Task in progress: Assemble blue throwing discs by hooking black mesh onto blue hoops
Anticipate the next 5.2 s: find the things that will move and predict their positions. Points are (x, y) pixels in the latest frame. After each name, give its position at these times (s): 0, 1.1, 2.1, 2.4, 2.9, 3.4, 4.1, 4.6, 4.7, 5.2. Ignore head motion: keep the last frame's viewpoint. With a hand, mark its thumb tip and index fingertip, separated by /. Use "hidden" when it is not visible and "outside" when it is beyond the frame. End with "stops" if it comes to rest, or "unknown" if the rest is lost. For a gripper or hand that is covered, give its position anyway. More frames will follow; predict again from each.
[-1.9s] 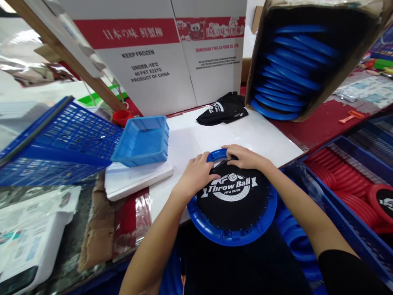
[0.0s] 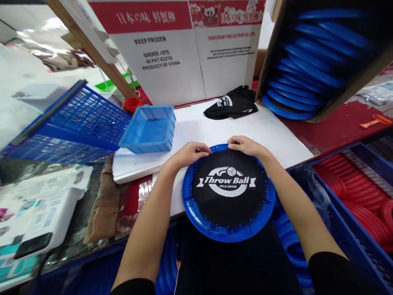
left hand: (207, 154)/(211, 155) (221, 155)/(222, 152) (215, 153)/(217, 155) (212, 148)/(214, 151) (212, 148)/(215, 151) (218, 151)/(222, 149) (221, 148)/(223, 148) (220, 151)/(223, 154) stops
right hand: (227, 146)/(229, 148) (227, 144)/(225, 146) (224, 146)/(222, 149) (224, 146)/(221, 149) (224, 146)/(223, 147) (223, 146)/(222, 147) (224, 149)/(224, 149) (224, 150)/(222, 151) (224, 148)/(223, 149) (231, 155)/(230, 157)

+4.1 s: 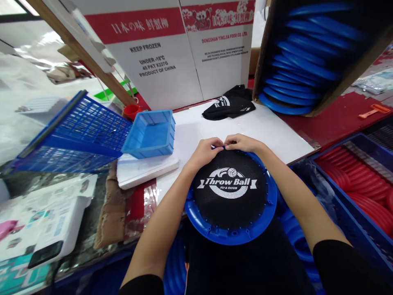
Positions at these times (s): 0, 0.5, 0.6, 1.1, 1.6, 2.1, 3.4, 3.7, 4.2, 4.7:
smooth blue cover ring: hidden hidden hidden hidden hidden hidden (317, 25) (317, 26) (316, 31) (320, 38)
left hand: (222, 148)/(224, 148) (221, 151)/(225, 153) (222, 152)/(224, 154) (222, 153)/(224, 151) (222, 154)/(223, 154) (242, 188)/(249, 164) (245, 194)/(248, 162) (245, 193)/(248, 162) (246, 193)/(248, 163) (249, 180)/(246, 164)
right hand: (225, 149)/(225, 148) (225, 149)/(224, 150) (226, 147)/(224, 148) (233, 154)/(231, 156) (237, 154)/(234, 155) (244, 150)/(239, 148) (311, 20)/(316, 7) (320, 23)/(320, 11) (320, 40)/(322, 24) (306, 68)/(307, 51)

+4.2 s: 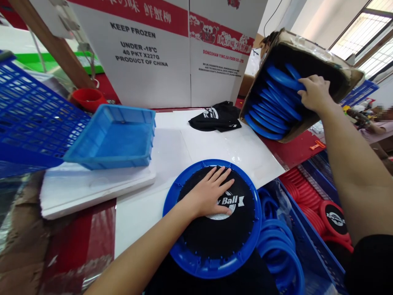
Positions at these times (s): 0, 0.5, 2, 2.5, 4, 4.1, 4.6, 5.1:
blue hoop with black Throw Ball mesh: (212, 217) (216, 215) (241, 209) (235, 210) (216, 196) stops
smooth blue cover ring: (295, 84) (297, 90) (259, 203) (266, 202) (227, 171) stops
left hand: (233, 215)/(234, 181) (236, 200)/(233, 182) (258, 249)/(248, 223) (229, 238)/(225, 209) (194, 241)/(201, 234) (193, 240)/(199, 238) (193, 242)/(201, 238) (191, 244)/(204, 239)
right hand: (297, 91)/(298, 81) (286, 107)/(287, 95) (284, 236)/(267, 221) (292, 228)/(274, 209) (231, 205)/(217, 199) stops

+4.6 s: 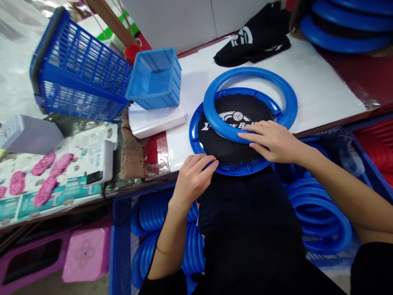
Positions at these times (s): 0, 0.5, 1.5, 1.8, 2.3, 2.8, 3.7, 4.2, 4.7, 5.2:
blue hoop with black Throw Ball mesh: (235, 132) (237, 131) (237, 132) (245, 131) (263, 133) (243, 153) (240, 156) (242, 138) (241, 135) (243, 138)
smooth blue cover ring: (250, 106) (251, 105) (252, 104) (254, 100) (271, 99) (263, 125) (242, 151) (242, 138) (241, 135) (243, 138)
left hand: (212, 165)/(220, 164) (211, 166)/(221, 165) (216, 175)/(217, 170) (225, 166)/(230, 154) (266, 170)/(256, 145) (212, 186)/(224, 155) (208, 193)/(221, 165) (232, 165)/(226, 168) (237, 169)/(228, 167) (242, 172)/(230, 163)
right hand: (253, 144)/(237, 136) (253, 144)/(237, 136) (253, 144)/(237, 134) (277, 136)/(259, 123) (367, 136)/(366, 84) unknown

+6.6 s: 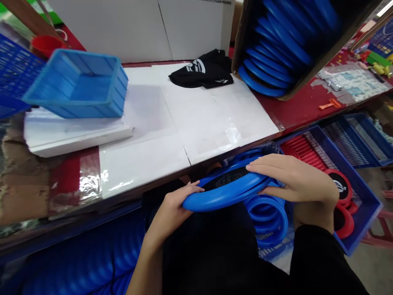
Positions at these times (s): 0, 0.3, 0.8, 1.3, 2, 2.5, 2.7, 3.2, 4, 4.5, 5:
blue hoop with black Throw Ball mesh: (230, 188) (219, 193) (218, 197) (219, 195) (211, 196) (210, 197) (200, 199) (213, 192) (209, 193) (213, 193) (221, 193)
smooth blue cover ring: (229, 184) (219, 188) (217, 191) (218, 190) (211, 192) (210, 194) (200, 196) (213, 190) (209, 191) (213, 190) (221, 190)
left hand: (203, 202)/(204, 193) (189, 203)/(193, 186) (209, 213)/(217, 190) (187, 215)/(193, 195) (192, 213)/(198, 197) (186, 208)/(196, 196) (157, 214)/(160, 198) (204, 207)/(209, 187) (190, 210)/(190, 188) (166, 218)/(171, 195) (209, 209)/(211, 188)
right hand: (260, 187)/(243, 168) (253, 188)/(240, 176) (239, 204)/(227, 186) (248, 196)/(238, 183) (230, 209)/(224, 192) (227, 216)/(217, 185) (242, 193)/(230, 179) (228, 207)/(221, 183) (230, 202)/(221, 182) (248, 184)/(242, 173) (236, 200)/(231, 178)

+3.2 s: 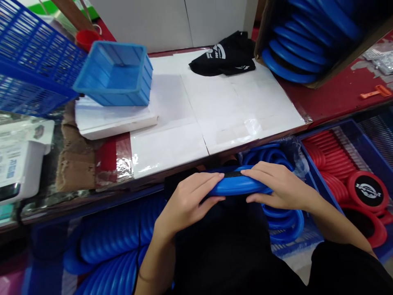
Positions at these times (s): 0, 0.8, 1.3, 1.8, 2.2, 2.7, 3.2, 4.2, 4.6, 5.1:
blue hoop with black Throw Ball mesh: (232, 182) (228, 183) (232, 183) (240, 184) (238, 187) (230, 193) (226, 191) (222, 188) (218, 187) (215, 191)
smooth blue cover ring: (232, 179) (228, 180) (232, 180) (240, 181) (238, 184) (230, 190) (226, 187) (222, 186) (218, 184) (215, 187)
left hand: (223, 196)/(229, 176) (210, 196)/(210, 176) (188, 201)/(192, 180) (228, 197)/(230, 178) (213, 200)/(215, 179) (223, 212)/(223, 186) (225, 205)/(227, 189) (202, 210)/(203, 188) (216, 204)/(224, 186) (175, 207)/(175, 187)
right hand: (247, 198)/(240, 174) (250, 193)/(242, 172) (268, 177)/(263, 166) (255, 192)/(252, 169) (264, 190)/(263, 173) (250, 213)/(243, 187) (232, 209)/(230, 188) (249, 198)/(242, 178) (235, 201)/(230, 185) (240, 198)/(236, 169)

